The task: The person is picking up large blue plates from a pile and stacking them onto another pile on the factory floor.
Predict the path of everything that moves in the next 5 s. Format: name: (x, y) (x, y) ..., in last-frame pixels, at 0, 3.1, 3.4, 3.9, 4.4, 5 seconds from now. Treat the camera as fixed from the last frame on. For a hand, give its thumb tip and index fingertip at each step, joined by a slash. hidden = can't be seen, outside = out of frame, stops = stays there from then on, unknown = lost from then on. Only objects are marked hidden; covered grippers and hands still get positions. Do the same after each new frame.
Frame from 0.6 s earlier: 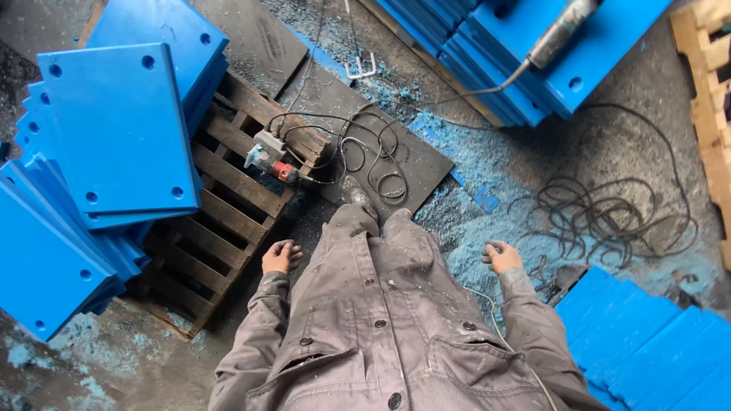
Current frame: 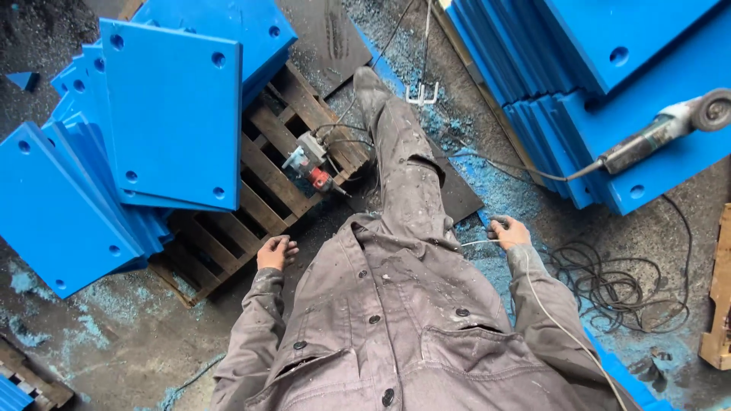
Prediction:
left hand: (283, 234)/(286, 234) outside outside outside outside outside
right hand: (491, 221)/(491, 219) outside outside outside outside outside

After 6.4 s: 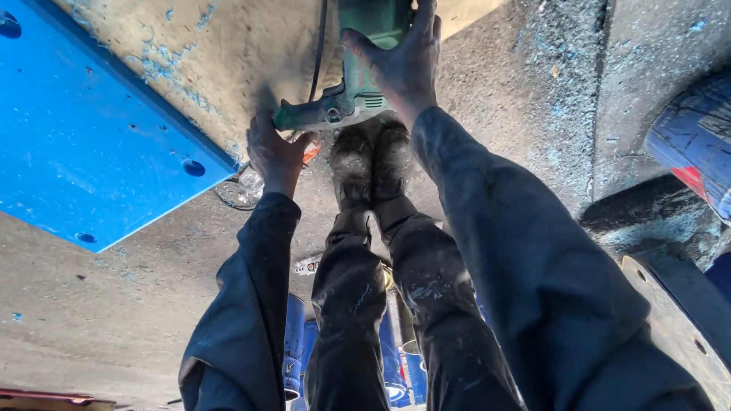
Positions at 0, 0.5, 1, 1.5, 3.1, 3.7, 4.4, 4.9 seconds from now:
green power drill: (371, 57) (407, 29) (700, 160) hidden hidden hidden hidden hidden
left hand: (308, 130)/(277, 111) (326, 177)/(318, 173) unknown
right hand: (350, 38)/outside (386, 49)/outside (632, 176)/(599, 121) unknown

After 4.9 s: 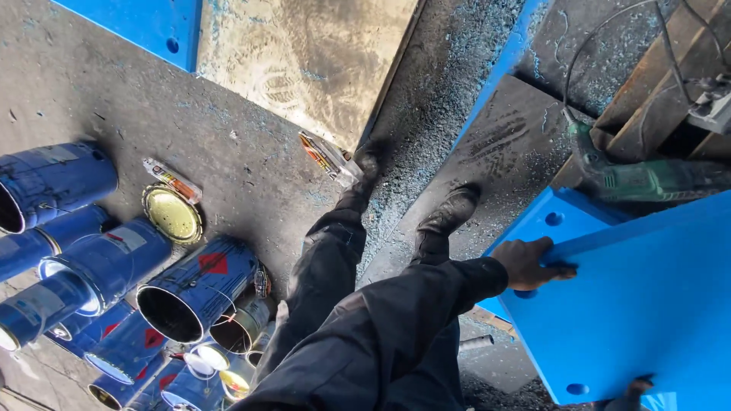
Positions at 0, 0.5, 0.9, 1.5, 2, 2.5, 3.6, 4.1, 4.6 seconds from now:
blue plate with corner holes: (640, 308) (462, 263) (214, 138) outside (140, 4) outside hidden outside outside
blue plate with corner holes: hidden hidden hidden hidden hidden hidden (715, 383) (663, 329) (465, 245)
left hand: (573, 281)/(546, 256) (315, 287)/(315, 292) (165, 217)/(182, 223) (164, 67)/(178, 72) (147, 40)/(145, 38) (159, 51)/(156, 49) (644, 302)/(649, 268) (570, 309)/(557, 284) (338, 251)/(323, 241)

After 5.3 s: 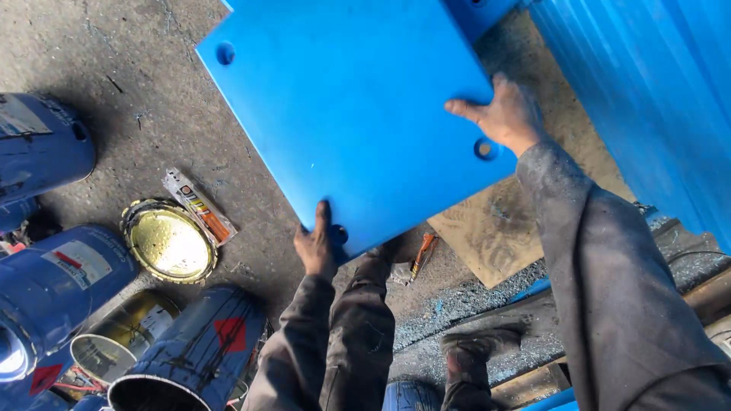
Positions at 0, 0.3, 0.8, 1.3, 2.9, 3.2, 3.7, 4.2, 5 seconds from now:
blue plate with corner holes: (360, 114) (364, 48) (329, 43) (351, 67) (351, 67) (351, 67) (351, 67) hidden hidden
blue plate with corner holes: hidden hidden hidden hidden outside (500, 338) (370, 111) (355, 62) (317, 62)
left hand: (320, 208)/(321, 213) (339, 125)/(330, 120) (303, 75)/(301, 76) (368, 188)/(360, 184) outside (455, 407)/(436, 397) (328, 178)/(329, 174) (323, 75)/(317, 82) (464, 266)/(456, 259)
right hand: (449, 120)/(480, 102) (462, 74)/(495, 53) (429, 45)/(444, 43) (456, 209)/(450, 197) outside outside (502, 122)/(524, 108) (448, 53)/(463, 45) (521, 334)/(511, 325)

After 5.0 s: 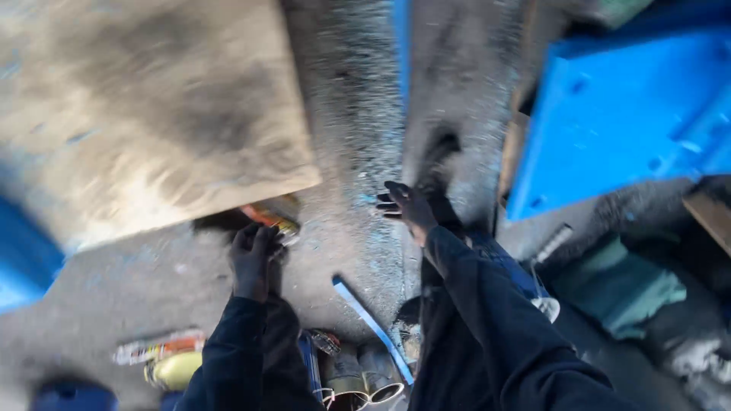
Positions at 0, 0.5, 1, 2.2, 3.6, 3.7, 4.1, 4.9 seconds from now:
left hand: (262, 230)/(260, 226) (650, 153)/(634, 148) (707, 113)/(663, 88) (217, 377)/(239, 354) outside outside (30, 268)/outside outside
right hand: (392, 194)/(387, 189) (721, 173)/(672, 170) (656, 174)/(620, 168) (206, 206)/(240, 177) (59, 256)/(70, 222) (146, 250)/(153, 225) (394, 191)/(392, 178) (372, 227)/(367, 215)

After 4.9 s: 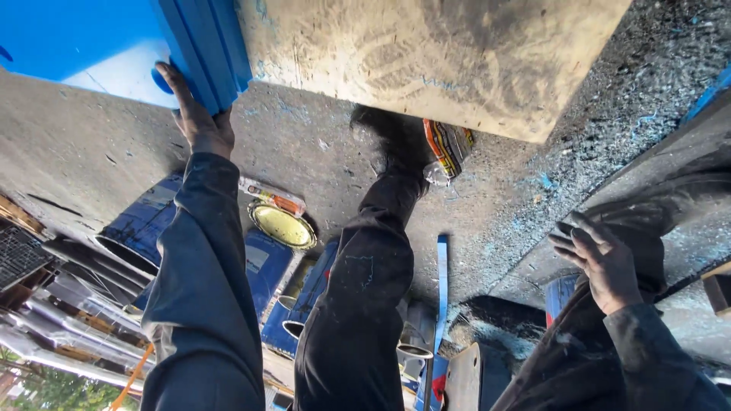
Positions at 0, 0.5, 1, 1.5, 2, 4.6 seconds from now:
blue plate with corner holes: (86, 43) hidden hidden hidden (250, 48) hidden
blue plate with corner holes: hidden outside outside outside outside (147, 56)
left hand: (159, 79)/(176, 75) (463, 152)/(459, 132) outside outside outside/(710, 333) (120, 93)/(154, 71)
right hand: (577, 236)/(573, 216) outside/(730, 232) outside outside outside outside

